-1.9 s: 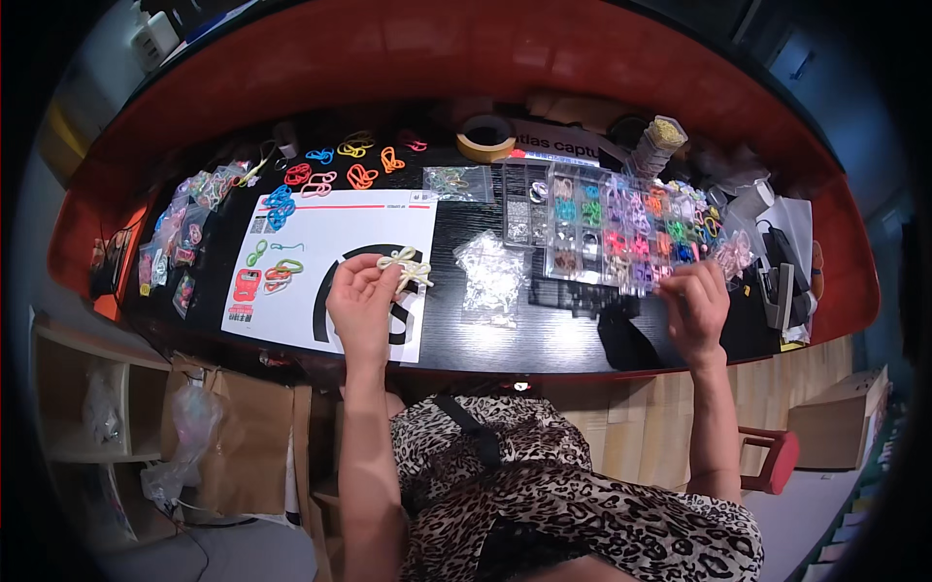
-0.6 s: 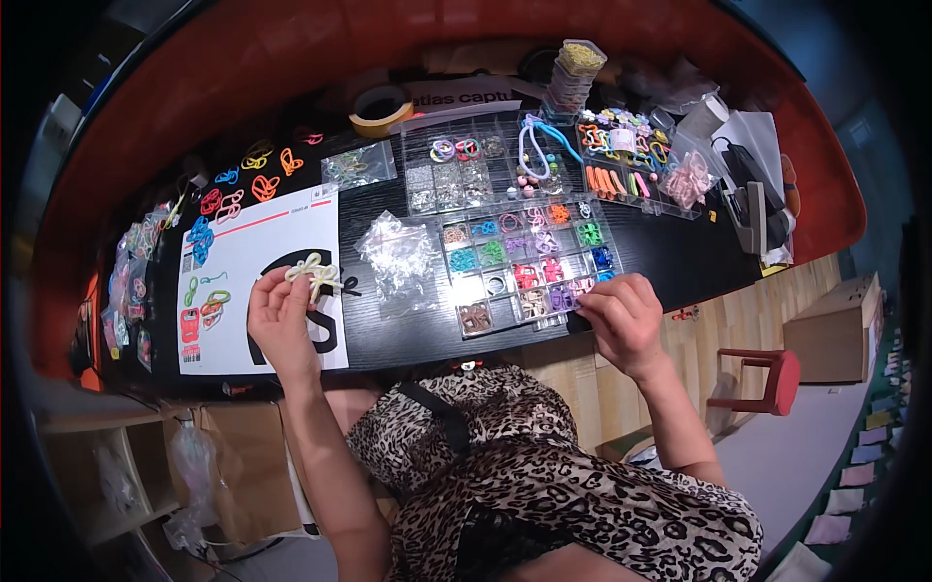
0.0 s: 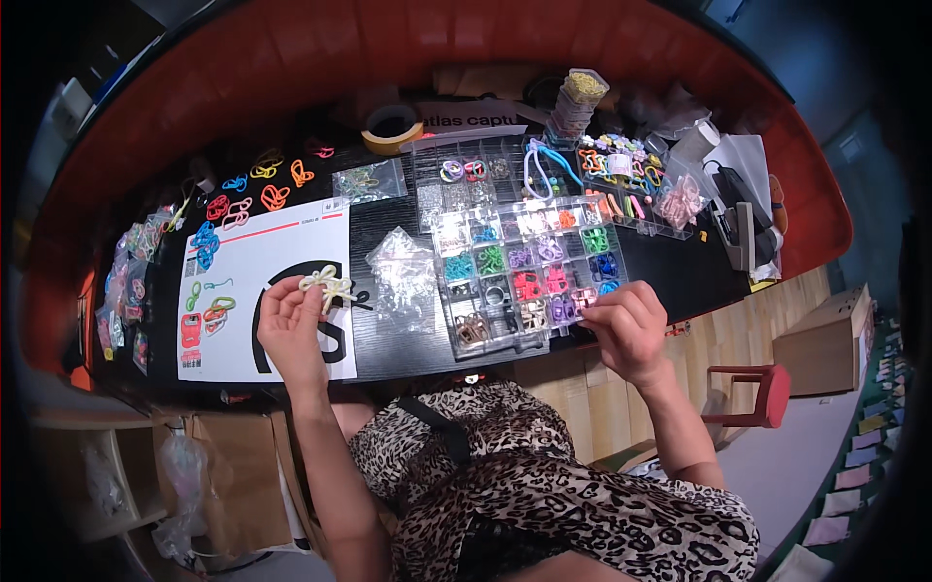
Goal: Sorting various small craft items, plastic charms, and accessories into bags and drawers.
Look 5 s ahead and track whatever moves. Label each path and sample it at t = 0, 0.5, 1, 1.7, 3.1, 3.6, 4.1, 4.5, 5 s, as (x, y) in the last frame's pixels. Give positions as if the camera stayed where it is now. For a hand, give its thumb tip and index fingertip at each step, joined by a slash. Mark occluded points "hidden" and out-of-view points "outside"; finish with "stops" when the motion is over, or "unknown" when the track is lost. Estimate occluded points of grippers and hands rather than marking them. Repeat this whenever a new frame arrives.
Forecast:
clear compartment box of colorful clasps: (527, 271) (478, 181) (486, 181) stops
cream cord knot buttons: (328, 285) (331, 287) (329, 291) (330, 293) (335, 292) (351, 302) (341, 292) (334, 292) (335, 297)
small clear bag of silver findings: (403, 276) (403, 276) (403, 276) (403, 276) (388, 285) (392, 281) (377, 275) (368, 265) (380, 250)
left hand: (314, 288)/(301, 279) (317, 287)/(304, 279) (314, 293)/(301, 286) (313, 294)/(301, 286) (318, 292)/(305, 284) (336, 297)/(328, 288) (323, 285)/(317, 277) (317, 286)/(311, 277) (316, 290)/(310, 281)
right hand: (589, 317)/(594, 313) (537, 214)/(543, 207) (626, 185)/(607, 215) (585, 193)/(588, 218) (412, 324)/(409, 287) (394, 341)/(401, 242) (396, 313)/(397, 236) (398, 301)/(385, 244) (407, 291)/(390, 249)

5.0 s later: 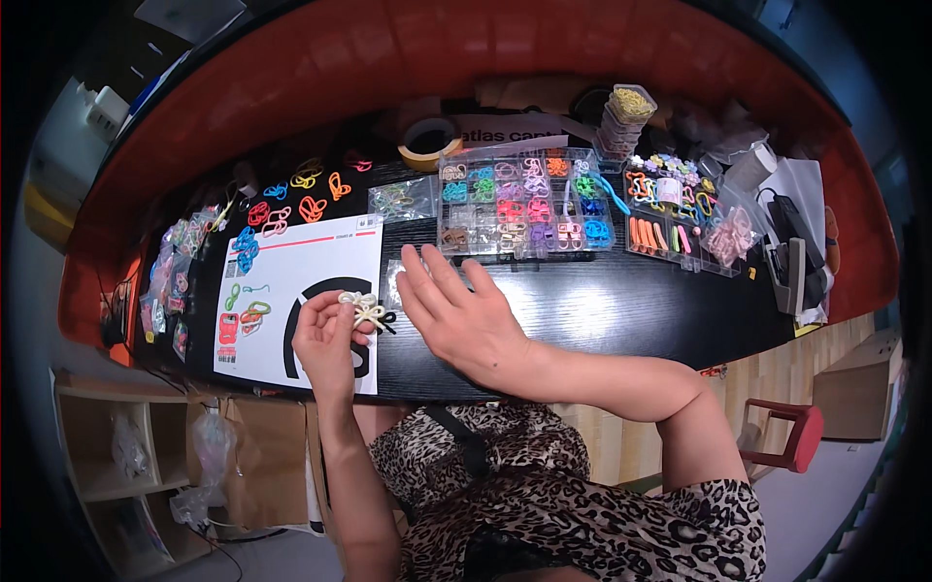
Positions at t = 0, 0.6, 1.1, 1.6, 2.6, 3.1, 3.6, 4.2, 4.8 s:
cream cord knot buttons: (366, 311) (358, 307) (395, 311) (402, 309) (391, 313) (397, 306) (403, 307) (410, 293) (413, 294)
small clear bag of silver findings: (398, 284) (420, 279) stops
left hand: (347, 304)/(342, 294) (341, 303)/(337, 293) (371, 303)/(373, 292) (382, 307)/(381, 296) (365, 303)/(368, 298) (381, 305)/(379, 300) (386, 302)/(384, 293) (390, 299)/(393, 287) (404, 306)/(399, 291)
right hand: (431, 316)/(416, 274) (434, 322)/(421, 295) (410, 317)/(410, 308) (414, 313)/(416, 299) (409, 328)/(413, 308) (412, 318)/(416, 295) (416, 315)/(417, 299) (424, 299)/(420, 280) (421, 310)/(421, 287)

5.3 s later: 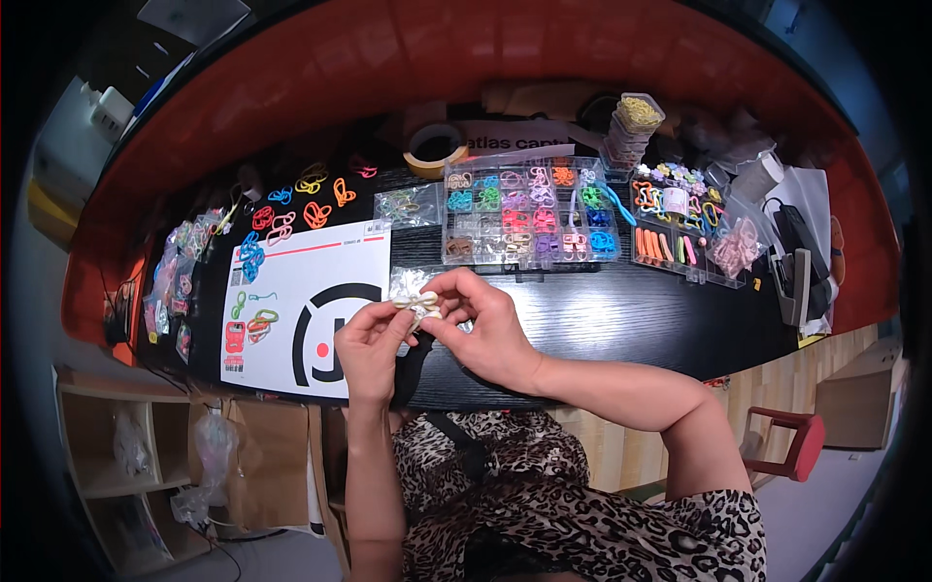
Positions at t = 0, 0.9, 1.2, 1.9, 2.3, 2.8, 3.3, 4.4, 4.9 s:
cream cord knot buttons: (418, 306) (414, 309) (421, 308) (435, 285) (436, 278) (455, 276) (456, 289) (506, 309) (506, 309)
red desk drawer: hidden hidden hidden hidden hidden hidden (549, 424) (690, 372) (691, 400)
left hand: (406, 312)/(403, 303) (401, 314)/(399, 300) (405, 302)/(409, 292) (428, 288)/(427, 277) (429, 277)/(428, 271) (394, 326)/(385, 316) (355, 370)/(347, 365) (513, 358)/(520, 347) (521, 395)/(534, 390)
right hand: (425, 319)/(429, 293) (424, 321)/(426, 307) (430, 313)/(430, 298) (443, 294)/(441, 288) (439, 293)/(441, 287) (457, 288)/(457, 277) (461, 299)/(464, 286) (727, 370)/(721, 365) (733, 438)/(719, 436)

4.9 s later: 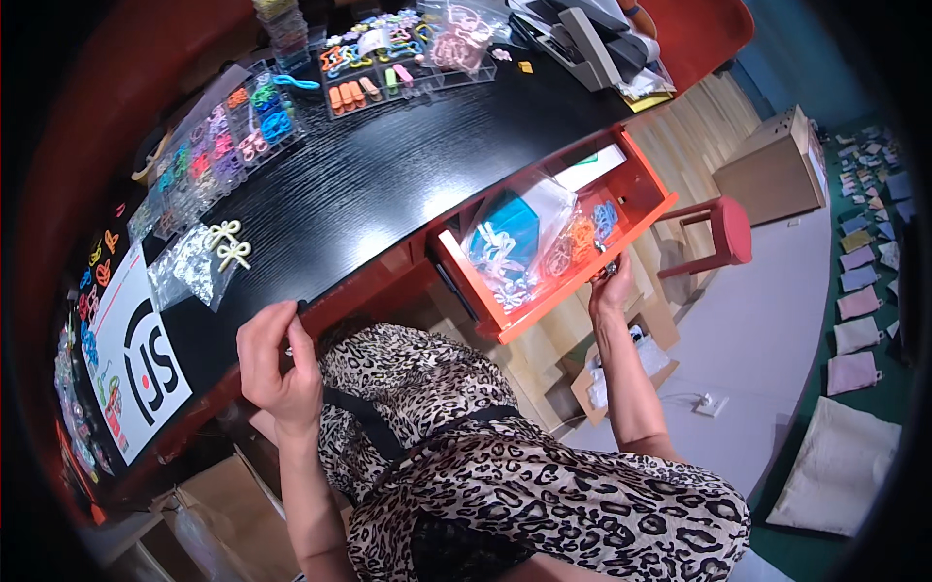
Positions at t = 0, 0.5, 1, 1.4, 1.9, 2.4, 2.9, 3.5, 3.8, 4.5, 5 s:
clear bag of light blue knots: (510, 288) (510, 288) (510, 288) (510, 288) (511, 272) (489, 231) (286, 341) (268, 307) (274, 239) (305, 221) (305, 225)
left hand: (291, 320)/(290, 305) (340, 340)/(347, 326) (340, 355)/(345, 341) (355, 354)/(357, 339) (361, 356)/(364, 340) (435, 345)/(381, 272) (373, 336)/(291, 284) (293, 329)/(238, 283) (315, 280)/(263, 232) (325, 249)/(287, 211) (325, 253)/(290, 215)
right hand: (629, 248)/(610, 254) (661, 205)/(652, 212) (559, 198)/(560, 178) (546, 236)/(542, 218) (540, 265)/(524, 252) (568, 175)/(553, 218) (383, 198)/(375, 245) (279, 251)/(282, 248) (540, 167)/(530, 170) (611, 214)/(611, 210) (611, 229)/(600, 226)

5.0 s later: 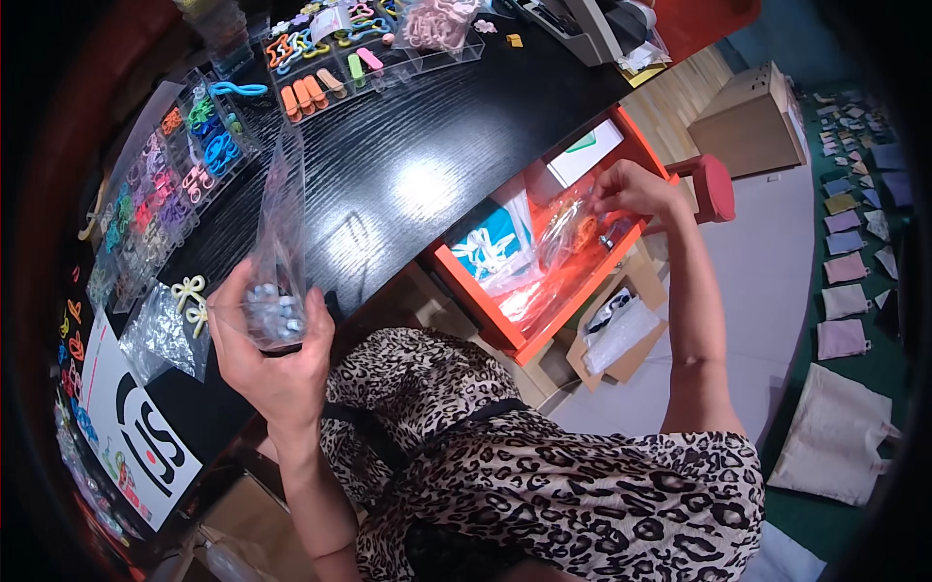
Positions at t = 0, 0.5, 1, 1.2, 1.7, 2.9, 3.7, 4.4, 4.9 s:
clear bag of light blue knots: (277, 274) (275, 274) (279, 279) (276, 279) (273, 279) (278, 279) (281, 274) (266, 273) (249, 269)
clear bag of orange and blue knots: (577, 227) (576, 228) (590, 229) (589, 221) (585, 223) (597, 209) (601, 200) (611, 185) (611, 185)
left hand: (305, 294)/(255, 260) (308, 295)/(251, 262) (308, 297)/(254, 262) (306, 299)/(254, 262) (297, 295)/(250, 261) (302, 292)/(257, 260) (302, 288)/(260, 261) (290, 282)/(252, 258) (281, 277)/(245, 254)
right hand: (604, 208)/(592, 204) (596, 214)/(583, 210) (624, 213)/(599, 220) (631, 185)/(603, 175) (610, 200)/(603, 179) (635, 194)/(623, 193) (627, 183)/(605, 162) (563, 222)/(561, 216) (485, 239)/(504, 225)

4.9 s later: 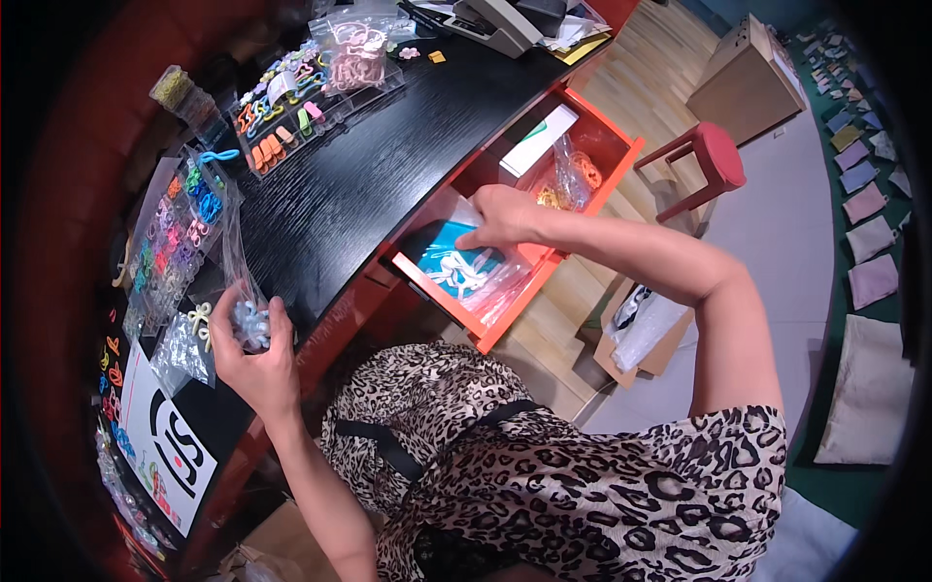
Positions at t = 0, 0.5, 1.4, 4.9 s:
clear bag of light blue knots: (246, 298) (238, 301) (250, 302) (183, 385)
clear bag of white knots: (462, 265) (449, 269) (449, 249) hidden
left hand: (270, 302)/(240, 286) (262, 302)/(235, 288) (270, 303)/(240, 291) (207, 380)/(167, 392)
right hand: (464, 248)/(483, 232) (456, 265)/(457, 251) (422, 225)/(416, 222) unknown

